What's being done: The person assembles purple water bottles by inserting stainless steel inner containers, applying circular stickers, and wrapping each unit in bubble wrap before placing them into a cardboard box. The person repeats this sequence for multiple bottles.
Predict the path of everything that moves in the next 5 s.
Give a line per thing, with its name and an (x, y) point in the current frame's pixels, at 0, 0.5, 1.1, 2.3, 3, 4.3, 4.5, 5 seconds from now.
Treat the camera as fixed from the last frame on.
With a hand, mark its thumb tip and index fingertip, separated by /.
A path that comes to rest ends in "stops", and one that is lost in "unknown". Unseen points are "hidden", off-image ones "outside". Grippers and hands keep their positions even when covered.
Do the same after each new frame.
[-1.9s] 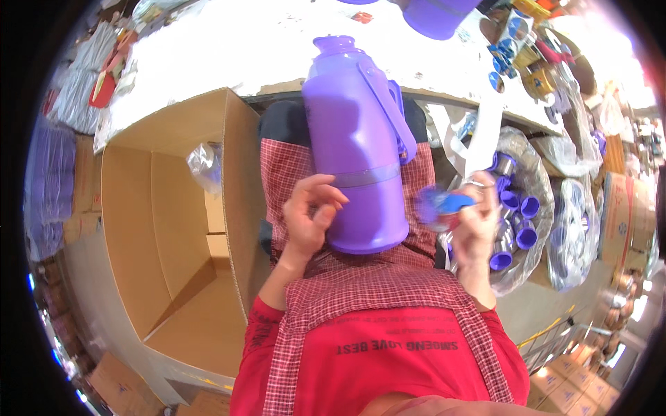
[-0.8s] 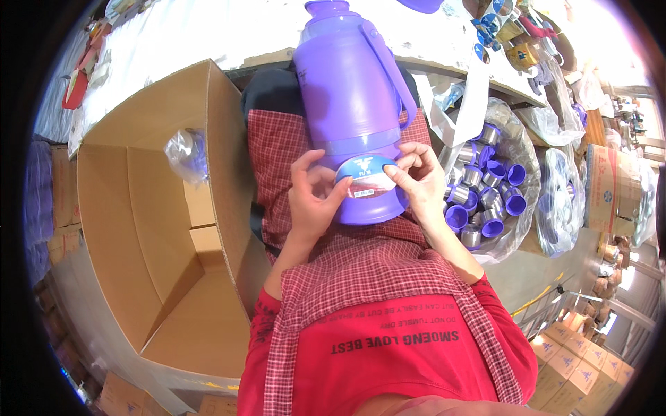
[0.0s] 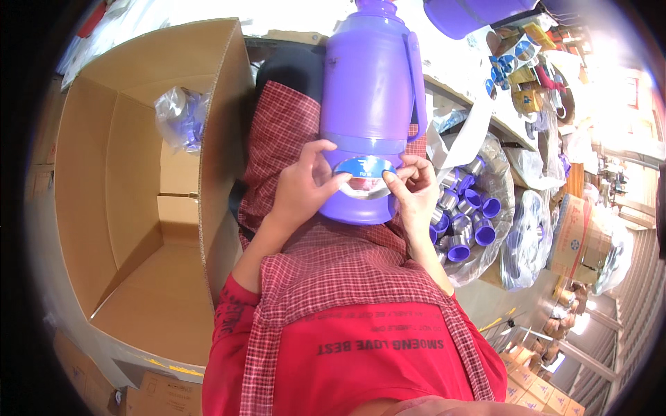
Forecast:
purple thermos bottle: (366, 114) (365, 114) (379, 33) (373, 109) (376, 115) (377, 99) (382, 102) (377, 93)
round blue and red sticker: (364, 177) (359, 170) (458, 80) (416, 80) (419, 85) hidden hidden hidden
steel cup lid with purple rim: hidden hidden hidden hidden hidden hidden (446, 197) (401, 17)
left hand: (339, 175)/(323, 143) outside outside (387, 22)/(374, 11) (327, 122)/(326, 106) (376, 153)/(377, 148) (378, 169)/(377, 162) (405, 128)/(429, 119)
right hand: (386, 177)/(404, 159) (364, 214)/(375, 177) (481, 98)/(475, 85) (441, 51)/(446, 45) (461, 56)/(462, 52) (411, 194)/(432, 183) (447, 193)/(460, 191) (439, 5)/outside

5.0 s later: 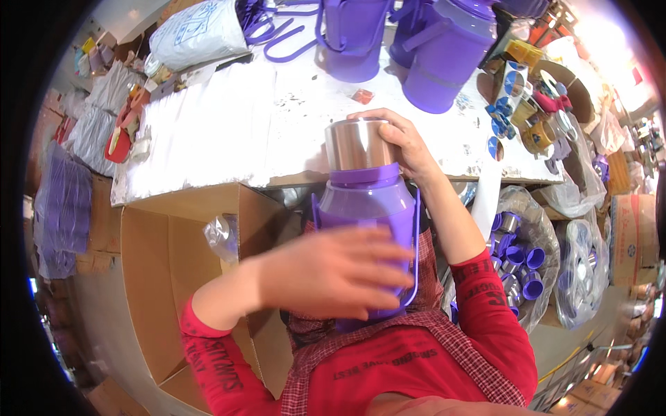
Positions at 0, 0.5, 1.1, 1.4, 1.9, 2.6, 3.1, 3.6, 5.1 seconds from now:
purple thermos bottle: (364, 229) (368, 232) (381, 241) (374, 237) (369, 233) (361, 231) (364, 236) (379, 245) (353, 254)
steel cup lid with purple rim: (360, 149) (368, 151) (386, 167) (377, 166) (376, 163) (361, 159) (364, 159) (381, 164) (348, 168)
clear plastic bag: hidden hidden hidden hidden hidden hidden (265, 134) (243, 136) (350, 229)
left hand: (366, 286)/(385, 273) (350, 144)/(348, 116) (371, 164)/(367, 132) (361, 166)/(356, 131) (357, 164)/(354, 126) (352, 154)/(341, 125) (265, 91)/(266, 94) (235, 109)/(233, 112) (308, 307)/(313, 303)
right hand: (385, 123)/(358, 121) (402, 130)/(372, 120) (429, 157)/(390, 130) (421, 155)/(382, 129) (417, 154)/(380, 126) (407, 138)/(374, 124) (410, 124)/(368, 113) (377, 129)/(365, 130) (401, 341)/(395, 340)

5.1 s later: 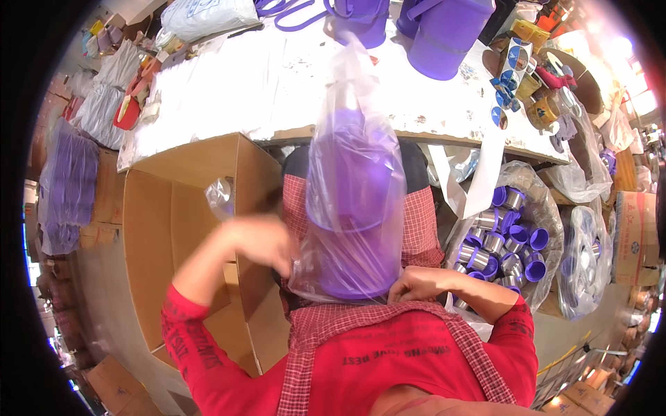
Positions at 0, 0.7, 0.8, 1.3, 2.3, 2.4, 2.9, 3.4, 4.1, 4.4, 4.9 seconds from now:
purple thermos bottle: (352, 203) (196, 256) (202, 265) (252, 216) hidden hidden hidden hidden (213, 202) stops
purple thermos bottle: (361, 19) (361, 19) (361, 19) (361, 19) (369, 45) (353, 108) (337, 192) (343, 187) (354, 192) stops
round blue and red sticker: hidden hidden hidden hidden hidden hidden (489, 122) (481, 142) (391, 268) (368, 251) (364, 248)
steel cup lid with purple rim: (350, 116) (273, 185) (271, 187) (250, 209) hidden hidden hidden hidden hidden hidden hidden
clear plastic bag: (350, 177) (201, 242) (204, 252) (251, 214) hidden hidden hidden hidden (213, 202) stops
strip of sticker backing paper: (490, 158) (490, 158) (490, 158) (490, 158) (490, 158) (490, 158) (480, 151) (467, 163) (477, 152) stops
left hand: (302, 253)/(308, 251) (219, 290)/(214, 291) (224, 297)/(220, 299) (226, 220)/(221, 225) (203, 106)/(208, 92) (246, 58)/(258, 27) (317, 105)/(319, 102) (316, 99)/(319, 95) (341, 254)/(340, 230) (350, 256)/(334, 227) (342, 250)/(327, 224)
right hand: (398, 301)/(392, 301) (349, 155)/(342, 126) (347, 153)/(337, 126) (384, 115)/(377, 100) (413, 19)/(418, 9) (373, 60)/(382, 38) (492, 116)/(497, 109) (487, 135)/(494, 132) (408, 256)/(414, 236) (387, 245)/(401, 227) (382, 243)/(394, 224)

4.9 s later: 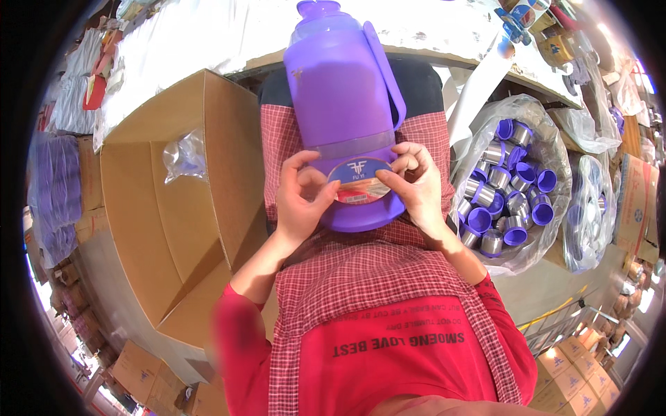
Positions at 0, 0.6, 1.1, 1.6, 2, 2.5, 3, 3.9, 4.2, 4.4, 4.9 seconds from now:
purple thermos bottle: (341, 116) (325, 120) (292, 135) (337, 117) (371, 108) (351, 105) (350, 97) (349, 81) (359, 92) (353, 88) (341, 78)
round blue and red sticker: (360, 181) (336, 178) hidden hidden hidden hidden hidden hidden hidden hidden hidden
steel cup lid with purple rim: hidden hidden (436, 213) (471, 175) outside (342, 8) (339, 8) outside (335, 2) outside outside
left hand: (335, 185)/(315, 155) (287, 1)/outside (249, 15)/(272, 15) (305, 7)/(319, 9) outside (322, 8)/outside (324, 14)/outside (188, 24)/(197, 24) stops
right hand: (382, 174)/(395, 151) (388, 191)/(405, 142) (416, 221)/(413, 214) (480, 163)/(483, 171) outside outside outside outside (336, 2)/outside outside outside

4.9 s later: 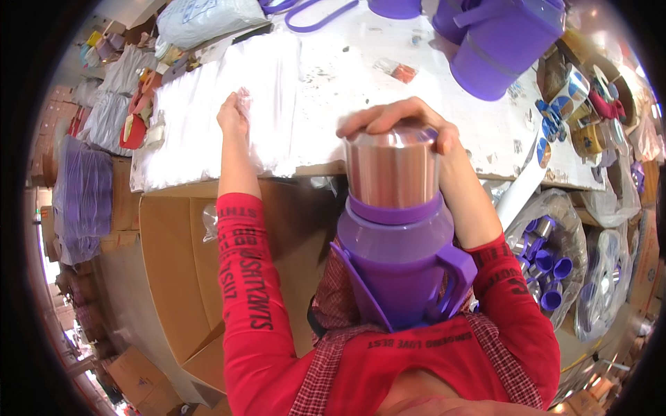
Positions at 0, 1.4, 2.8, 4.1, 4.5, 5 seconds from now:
purple thermos bottle: (398, 265) (393, 247) (310, 248) hidden hidden hidden
round blue and red sticker: hidden hidden hidden (525, 145) (508, 181) (470, 256)
steel cup lid with purple rim: (392, 172) (386, 148) hidden hidden hidden hidden
clear plastic bag: (253, 114) (391, 230) (309, 251) hidden hidden hidden
strip of sticker backing paper: (526, 182) (526, 182) (526, 182) (508, 169) (524, 161) (511, 195)
left hand: (233, 96)/(237, 94) (325, 214)/(337, 195) (294, 234)/(296, 243) (469, 154)/(491, 121) (505, 199)/(511, 197) (462, 277)/(473, 263)
right hand: (464, 152)/(369, 129) (425, 349)/(421, 346) (549, 18)/outside (535, 118)/(542, 105) (535, 131)/(537, 114) (543, 127)/(551, 117)

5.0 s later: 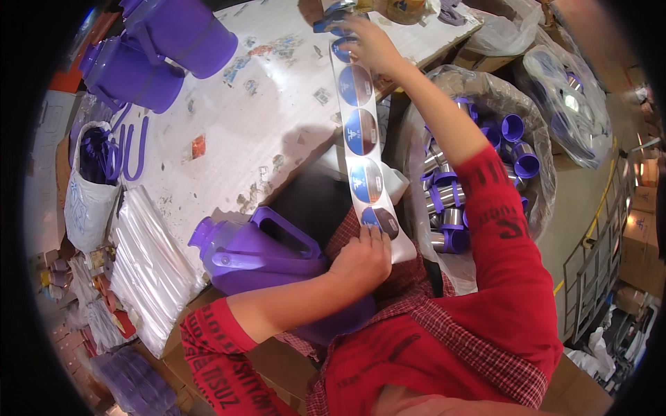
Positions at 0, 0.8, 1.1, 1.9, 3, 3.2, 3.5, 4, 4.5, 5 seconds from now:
purple thermos bottle: (273, 270) (273, 270) (273, 270) (273, 270) (289, 294) (288, 291) (281, 288) (279, 286) (286, 292) (286, 312)
round blue and red sticker: (380, 223) (384, 218) (396, 185) (344, 334) (333, 318) (331, 317) (321, 323) hidden hidden hidden
steel cup lid with purple rim: hidden hidden hidden hidden hidden hidden hidden (442, 148) (461, 142) (185, 261)
strip of sticker backing paper: (360, 140) (377, 179) (374, 164) (361, 196) stops
left hand: (378, 253)/(379, 233) (382, 218)/(382, 202) (395, 210)/(390, 200) (321, 355)/(304, 327) (317, 331)/(283, 315) (303, 327)/(273, 314) (195, 256)/(169, 245) (181, 255)/(196, 228) (179, 263)/(185, 248) (170, 316)/(147, 263)
right hand: (344, 43)/(343, 26) (404, 220)/(407, 192) (406, 204)/(411, 200) (344, 329)/(350, 326) (341, 306)/(351, 303) (338, 294)/(342, 283) (367, 346)/(328, 325) (442, 132)/(440, 124) (460, 118)/(460, 118) (174, 229)/(174, 206)

